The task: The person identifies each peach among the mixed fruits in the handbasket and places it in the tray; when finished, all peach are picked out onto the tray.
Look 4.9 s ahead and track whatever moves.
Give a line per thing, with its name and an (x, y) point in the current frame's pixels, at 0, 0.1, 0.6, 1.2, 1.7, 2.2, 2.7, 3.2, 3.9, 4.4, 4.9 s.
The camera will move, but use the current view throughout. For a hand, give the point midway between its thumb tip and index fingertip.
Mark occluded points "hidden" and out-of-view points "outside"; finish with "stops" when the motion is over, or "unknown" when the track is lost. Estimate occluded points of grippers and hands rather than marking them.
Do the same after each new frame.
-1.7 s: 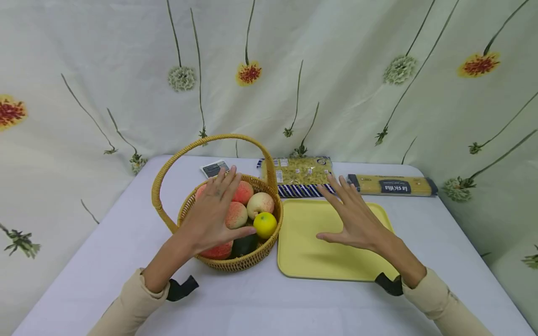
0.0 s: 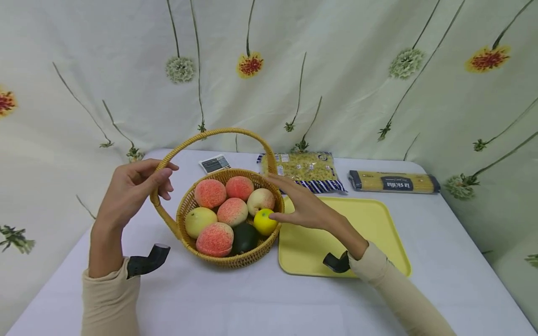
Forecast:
pink-red peach: (210, 193) (210, 193) (210, 193) (210, 193) (210, 193) (210, 193) (210, 193) (208, 190) (208, 185) stops
right hand: (257, 197) (252, 194) (236, 192) (221, 191) (203, 184) (200, 180) (195, 185) (195, 188) (195, 184) stops

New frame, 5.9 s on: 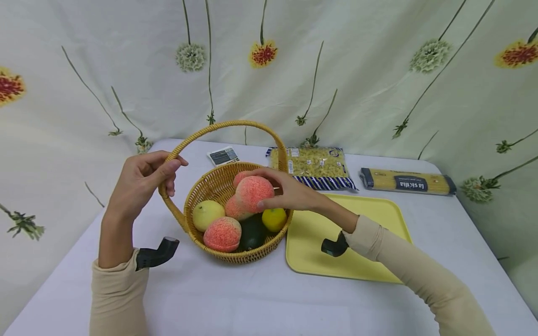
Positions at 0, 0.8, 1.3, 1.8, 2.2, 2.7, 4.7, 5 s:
pink-red peach: (254, 194) (282, 202) (302, 199) (313, 199) (314, 200) (309, 206) (310, 206) (304, 210)
right hand: (242, 190) (269, 196) (290, 193) (300, 194) (302, 196) (298, 202) (299, 202) (298, 192)

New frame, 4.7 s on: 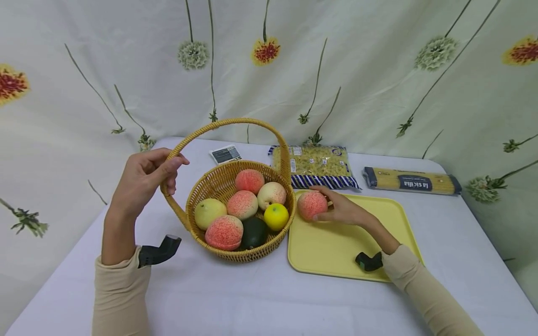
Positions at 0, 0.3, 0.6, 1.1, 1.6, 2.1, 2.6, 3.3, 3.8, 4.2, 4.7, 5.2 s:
right hand: (301, 201) (301, 191) (290, 180) (244, 186) (222, 175) (220, 171) (221, 169) (227, 174) (234, 180) (233, 180) (234, 181) (232, 178)

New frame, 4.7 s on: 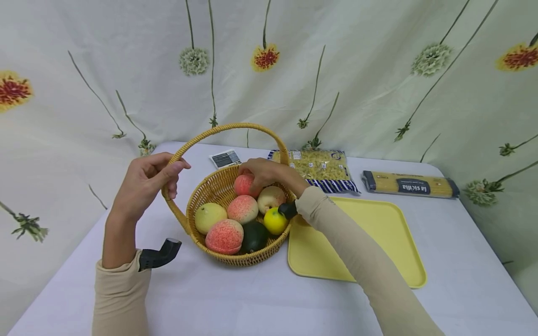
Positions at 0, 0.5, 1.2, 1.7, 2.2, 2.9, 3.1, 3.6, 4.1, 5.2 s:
pink-red peach: (246, 185) (245, 183) (242, 178) (242, 179) (240, 178) (243, 189) (246, 191) (257, 195) (264, 196) (272, 199)
right hand: (234, 185) (232, 181) (228, 174) (228, 175) (226, 174) (232, 183) (234, 187) (246, 189) (253, 189) (260, 190)

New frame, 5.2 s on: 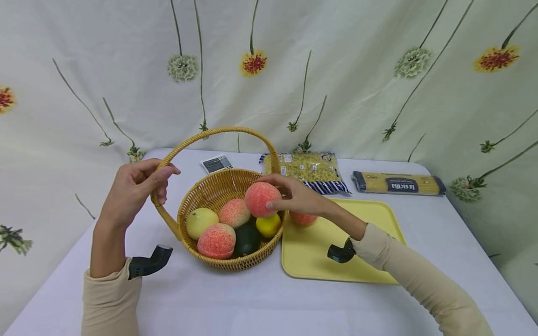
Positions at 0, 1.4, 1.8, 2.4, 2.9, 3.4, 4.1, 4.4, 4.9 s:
pink-red peach: (262, 200) (295, 213) (307, 210) (324, 208) (331, 205) (334, 205) (335, 207) (335, 208) (337, 211)
right hand: (251, 192) (284, 207) (296, 204) (313, 202) (320, 200) (323, 200) (324, 202) stops

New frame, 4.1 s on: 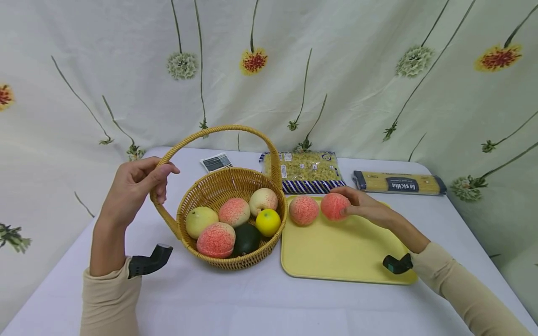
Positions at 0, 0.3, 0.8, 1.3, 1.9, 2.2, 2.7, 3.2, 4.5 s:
right hand: (324, 201) (324, 203) (327, 204) (327, 204) (326, 187) (319, 182) (288, 190) (254, 190) (211, 187)

